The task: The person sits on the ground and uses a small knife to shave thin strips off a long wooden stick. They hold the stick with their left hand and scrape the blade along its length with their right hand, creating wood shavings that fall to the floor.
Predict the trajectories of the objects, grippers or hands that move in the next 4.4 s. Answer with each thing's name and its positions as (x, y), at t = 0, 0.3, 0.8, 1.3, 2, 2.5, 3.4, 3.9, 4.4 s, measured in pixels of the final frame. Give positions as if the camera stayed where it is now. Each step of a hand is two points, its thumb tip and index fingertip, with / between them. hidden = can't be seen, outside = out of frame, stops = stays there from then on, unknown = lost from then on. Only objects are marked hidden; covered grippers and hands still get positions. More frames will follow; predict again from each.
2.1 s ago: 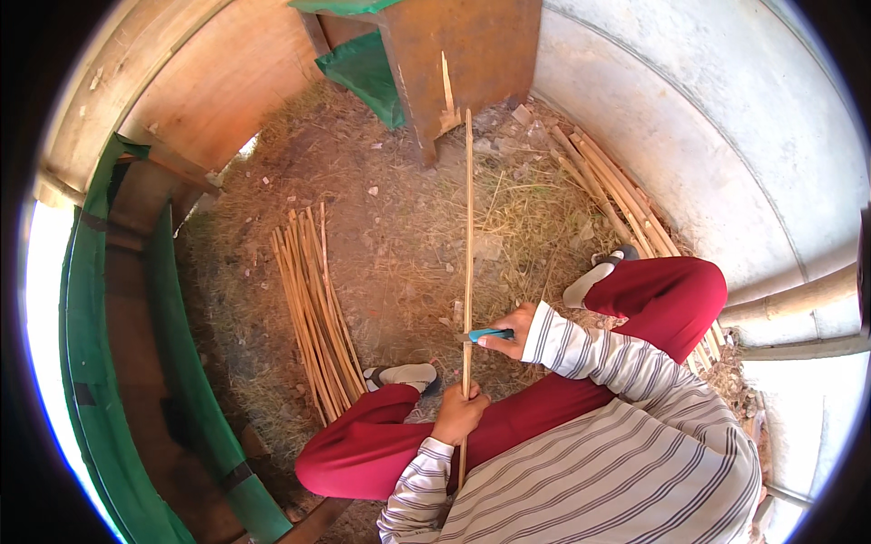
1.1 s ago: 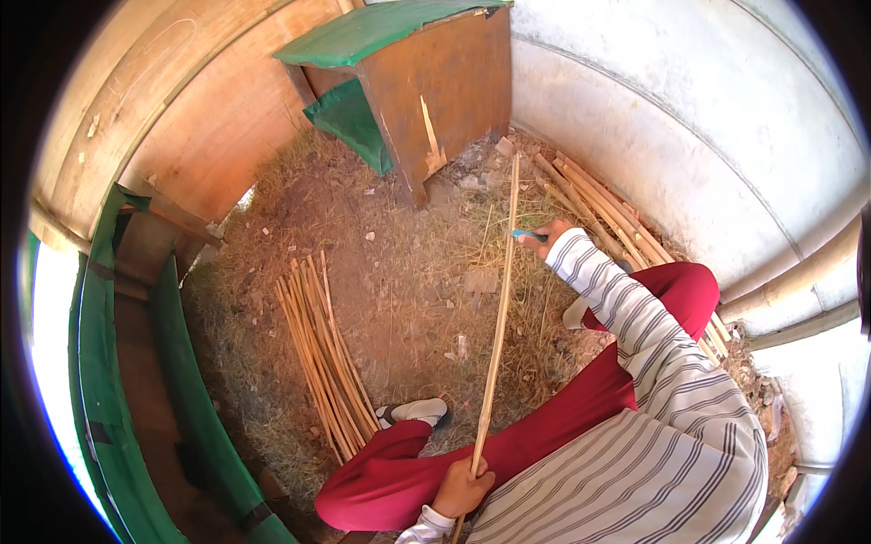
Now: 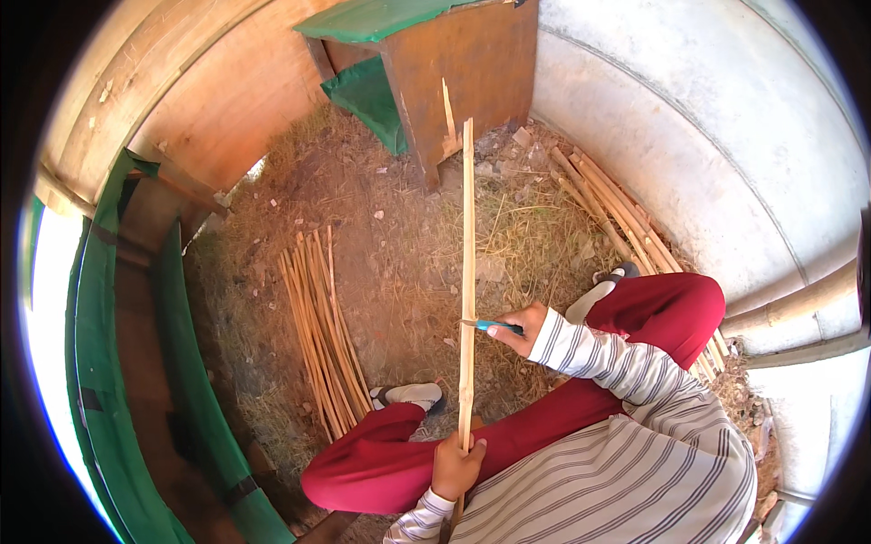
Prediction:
long bamboo strip: (468, 316) (467, 318) (473, 324) (480, 340) (504, 353) (484, 333) (473, 322) (486, 330) (480, 342)
blue utility knife: (491, 325) (491, 352) (490, 353) (496, 325) (542, 238) (559, 205) (494, 349) (503, 332) (498, 309)
left hand: (483, 442)/(469, 451) (488, 423)/(475, 433) (495, 434)/(480, 434) (497, 439)/(485, 437) (480, 496)/(465, 495) (475, 479)/(473, 483) (496, 415)/(477, 422) (501, 428)/(486, 428) (495, 438)/(483, 436)
right hand: (493, 332)/(496, 327) (492, 360)/(494, 353) (490, 362)/(494, 352) (494, 329)/(505, 313) (541, 237)/(557, 238) (557, 206)/(559, 220) (496, 359)/(502, 353) (501, 340)/(512, 335) (494, 318)/(507, 316)

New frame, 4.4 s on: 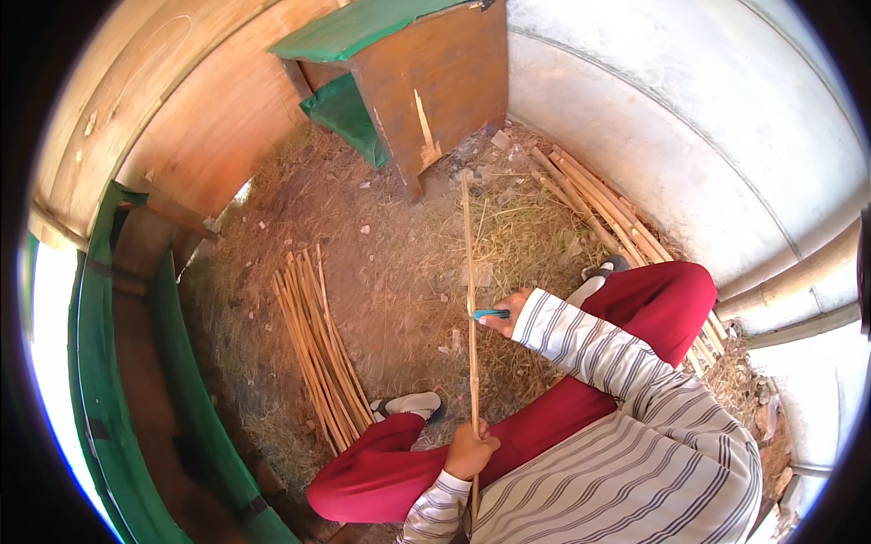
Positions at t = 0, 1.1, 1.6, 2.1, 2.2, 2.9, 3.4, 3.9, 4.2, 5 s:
long bamboo strip: (472, 347) (511, 324) (472, 327) (474, 316) (476, 312) (494, 323) (493, 326) (458, 333) (459, 330) (468, 343)
blue utility knife: (487, 313) hidden (498, 293) (493, 290) (494, 291) (515, 254) (517, 253) (478, 361) (477, 356) (481, 310)
left hand: (495, 440)/(483, 439) (460, 501)/(462, 498) (477, 466)/(463, 470) (487, 470)/(466, 475) (491, 475)/(469, 477) (505, 428)/(483, 439) (509, 412)/(488, 417) (496, 408)/(473, 413) (492, 414)/(474, 412) (490, 439)/(474, 433)
right hand: (484, 322)/(498, 318) (562, 213)/(578, 218) (498, 296)/(506, 304) (477, 324)/(481, 313) (479, 325)/(483, 311) (495, 280)/(499, 271) (503, 260)/(513, 272) (483, 368)/(482, 361) (479, 364)/(481, 354) (483, 315)/(487, 311)

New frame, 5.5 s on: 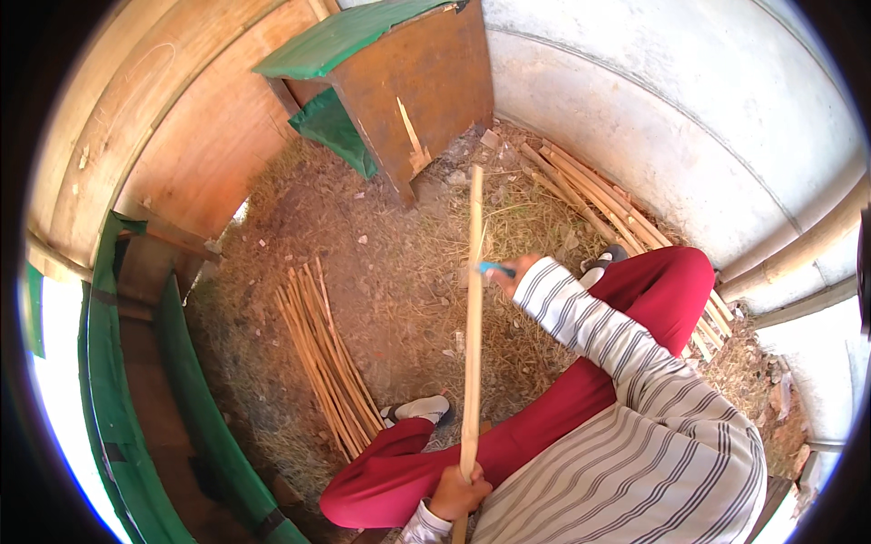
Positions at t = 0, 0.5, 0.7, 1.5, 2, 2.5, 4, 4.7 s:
long bamboo strip: (474, 351) (478, 353) (477, 353) (453, 341) (451, 341) (455, 349) (473, 351) (492, 362)
blue utility knife: (493, 268) (501, 231) (499, 236) (470, 370) (467, 366) (468, 358) (484, 264) (506, 229)
left hand: (488, 482)/(474, 479) (486, 496)/(473, 495) (487, 494)/(472, 493) (487, 437)/(471, 433) (488, 434)/(470, 429) (492, 431)/(475, 425) (493, 462)/(478, 458) (502, 490)/(486, 489)
right hand: (491, 274)/(504, 274) (502, 238)/(518, 234) (497, 245)/(513, 244) (476, 379)/(481, 370) (471, 375)/(479, 366) (470, 366)/(477, 358) (482, 269)/(496, 264) (503, 235)/(525, 237)

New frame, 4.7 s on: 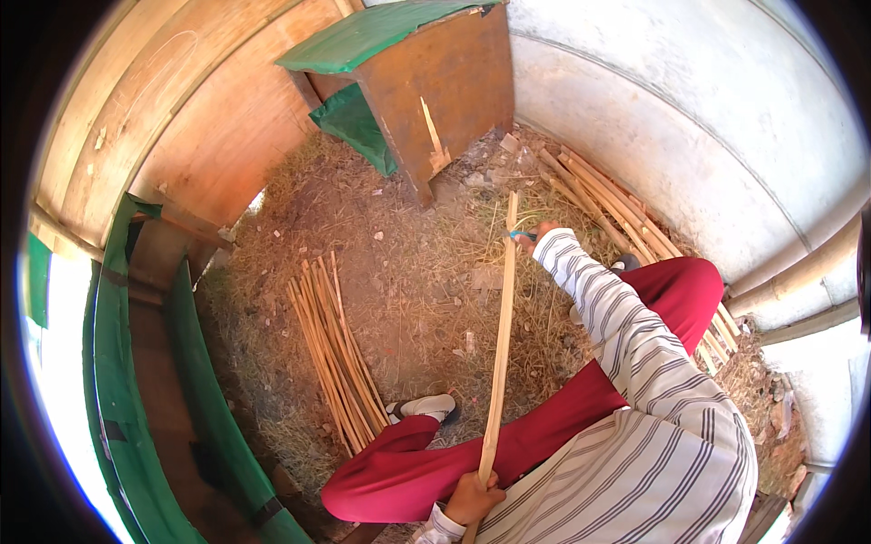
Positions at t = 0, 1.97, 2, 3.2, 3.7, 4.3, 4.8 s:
long bamboo strip: (501, 364) (487, 345) (489, 344) (453, 333) (463, 341) (480, 350) (478, 324)
blue utility knife: (520, 234) (505, 187) (509, 185) (477, 359) (478, 364) (500, 295) (510, 289)
left hand: (503, 493)/(488, 491) (495, 494)/(480, 496) (496, 494)/(480, 495) (484, 418)/(474, 423) (489, 417)/(481, 418) (500, 429)/(492, 431) (495, 422)/(485, 428)
right hand: (517, 240)/(538, 243) (493, 202)/(501, 209) (496, 198)/(501, 206) (482, 366)/(482, 357) (482, 372)/(489, 365) (504, 310)/(513, 307) (511, 293)/(519, 299)

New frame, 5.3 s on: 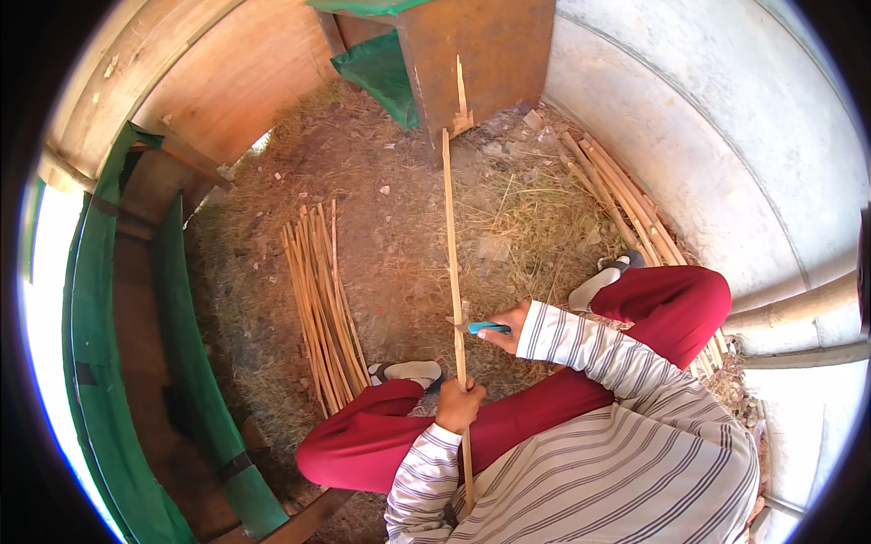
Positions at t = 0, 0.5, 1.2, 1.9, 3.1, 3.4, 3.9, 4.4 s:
long bamboo strip: (457, 316) (468, 315) (484, 323) (482, 323) (487, 332) (492, 331) (497, 333) (512, 331)
blue utility knife: (482, 326) (483, 326) (503, 265) (512, 226) (525, 205) (527, 206) (529, 203) (558, 180)
left hand: (480, 390)/(470, 394) (484, 393)/(474, 399) (490, 405)/(477, 411) (477, 433)/(463, 436) (473, 460)/(461, 464) (476, 465)/(462, 468) (483, 469)/(470, 473) (478, 475)/(472, 476)
right hand: (485, 334)/(490, 331) (482, 332)/(488, 322) (498, 275)/(511, 273) (510, 229)/(526, 232) (521, 207)/(545, 211) (525, 209)/(545, 209) (528, 207)/(549, 207) (555, 181)/(578, 185)

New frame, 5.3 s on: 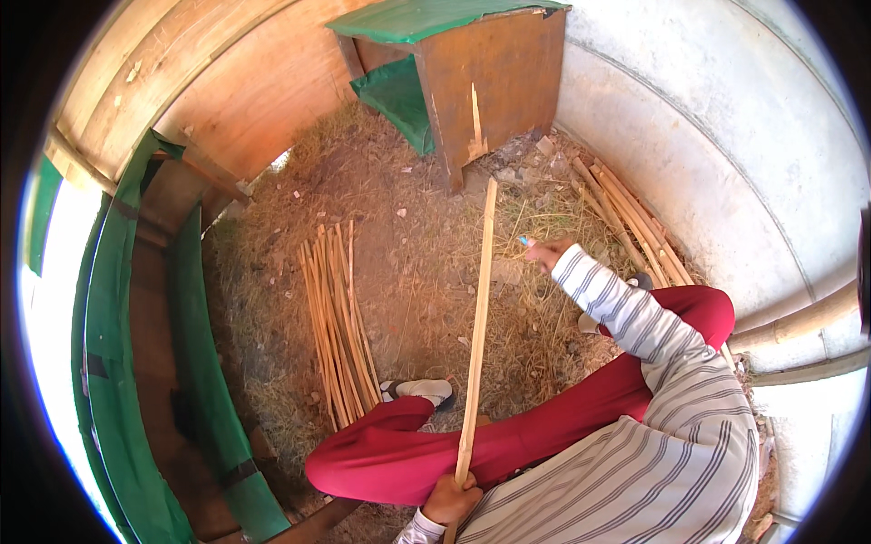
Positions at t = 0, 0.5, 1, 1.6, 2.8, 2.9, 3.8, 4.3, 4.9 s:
long bamboo strip: (476, 356) (481, 340) (495, 325) (495, 310) (483, 321) (483, 321) (500, 332) (502, 329) (518, 338)
blue utility knife: (527, 242) (504, 287) (510, 277) (519, 275) (498, 357) (497, 352) (517, 332) (516, 347) (548, 247)
left hand: (480, 489)/(464, 491) (491, 456)/(470, 452) (505, 431)/(497, 426) (510, 416)/(487, 429) (501, 410)/(488, 411) (503, 413)/(489, 415) (507, 422)/(495, 425) (504, 421)/(495, 422) (503, 439)/(493, 440)
right hand: (525, 245)/(528, 257) (487, 301)/(487, 303) (493, 296)/(495, 297) (497, 291)/(502, 281) (499, 363)/(510, 358) (503, 348)/(516, 345) (516, 339)/(531, 340) (510, 356)/(524, 349) (540, 250)/(558, 259)

